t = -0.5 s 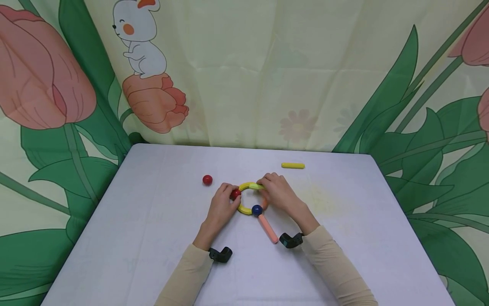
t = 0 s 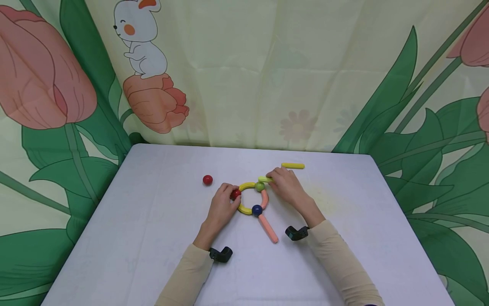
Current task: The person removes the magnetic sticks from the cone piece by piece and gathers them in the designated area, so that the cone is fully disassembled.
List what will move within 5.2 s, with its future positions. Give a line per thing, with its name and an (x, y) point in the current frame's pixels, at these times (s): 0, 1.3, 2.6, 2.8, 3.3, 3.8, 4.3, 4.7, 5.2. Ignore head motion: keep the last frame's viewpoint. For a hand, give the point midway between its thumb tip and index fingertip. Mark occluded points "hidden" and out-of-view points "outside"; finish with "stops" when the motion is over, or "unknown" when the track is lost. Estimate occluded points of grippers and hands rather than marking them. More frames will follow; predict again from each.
light green straight magnetic stick: (267, 180) (284, 176) (290, 170) stops
right hand: (271, 181) (287, 176) (295, 170) (295, 169) (293, 169) (287, 176) (280, 186) (274, 196) (266, 211)

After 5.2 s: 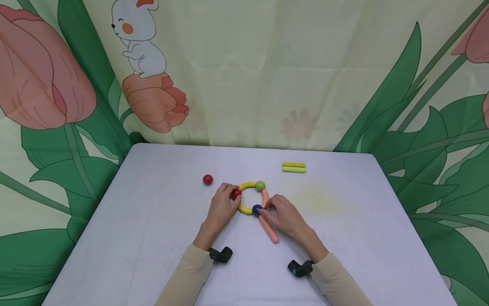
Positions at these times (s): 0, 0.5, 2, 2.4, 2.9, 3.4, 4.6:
pink straight magnetic stick: (268, 229) (267, 216) (273, 205) (275, 205) (278, 205) (282, 205) (289, 183)
pink curved magnetic stick: (265, 197) (265, 194) (256, 191) stops
green magnetic ball: (260, 185) (257, 183) (243, 185) stops
yellow curved magnetic sticks joined with red and blue balls: (238, 197) (237, 197) (236, 207) stops
left hand: (242, 193) (241, 195) (240, 208) stops
right hand: (266, 211) (266, 213) (269, 206) (273, 205) (278, 206) (284, 207) (292, 183)

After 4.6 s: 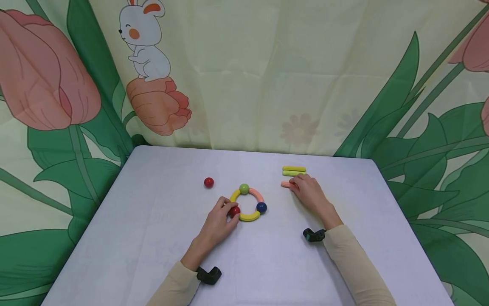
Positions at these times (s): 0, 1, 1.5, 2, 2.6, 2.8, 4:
pink straight magnetic stick: (290, 185) (291, 178) (290, 177) (296, 177) stops
right hand: (292, 186) (294, 178) (294, 177) (290, 178) (281, 182) (278, 183) (261, 195)

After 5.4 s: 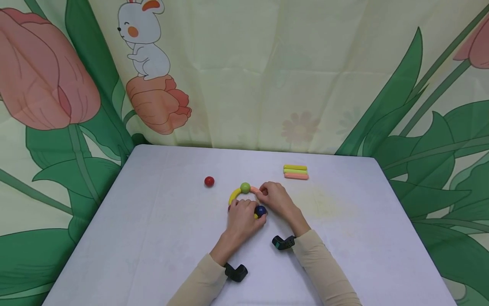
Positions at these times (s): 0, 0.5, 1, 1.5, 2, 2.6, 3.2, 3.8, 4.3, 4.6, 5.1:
green magnetic ball: (245, 188) (247, 188) (248, 189) (251, 188) (254, 190) (255, 191) (255, 191) (254, 191) (251, 193) stops
yellow curved magnetic sticks joined with red and blue balls: (232, 203) (232, 203) (229, 204) (229, 199) (230, 197) (229, 195) (229, 195) (218, 199) stops
left hand: (264, 212) (262, 218) (259, 224) (244, 226) (227, 221) (215, 214) (230, 203) (250, 193) (252, 193) (255, 195) (255, 196)

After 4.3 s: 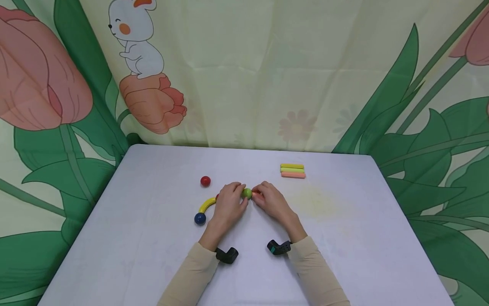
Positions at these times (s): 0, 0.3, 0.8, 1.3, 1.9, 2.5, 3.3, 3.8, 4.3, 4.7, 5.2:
pink curved magnetic stick: (257, 195) (255, 196) (256, 196) (257, 197) (259, 198) (264, 193) (280, 186) (290, 185) (301, 184) stops
right hand: (255, 195) (253, 196) (253, 197) (256, 196) (260, 198) (266, 194) (282, 186) (292, 184) (305, 184) (310, 184) (310, 183)

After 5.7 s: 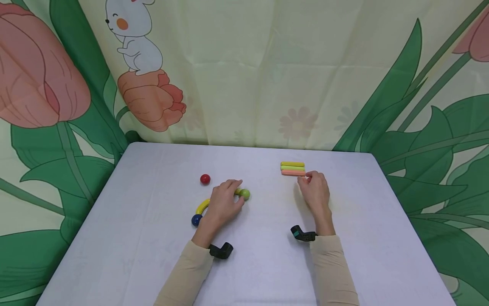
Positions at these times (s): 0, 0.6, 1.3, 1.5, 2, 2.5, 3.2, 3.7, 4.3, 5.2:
green magnetic ball: (245, 195) (245, 195) (246, 194) (248, 194) (253, 196) (253, 196) (257, 195) (257, 194) (263, 186) (298, 171)
yellow curved magnetic sticks joined with red and blue balls: (208, 203) (230, 192) (233, 192) (235, 192) (239, 194) stops
left hand: (244, 190) (233, 191) (232, 193) (235, 194) (238, 196) stops
right hand: (307, 177) (292, 178) (269, 184) (263, 187) (255, 194) (254, 197) (257, 198) (258, 195) (264, 187) (300, 171)

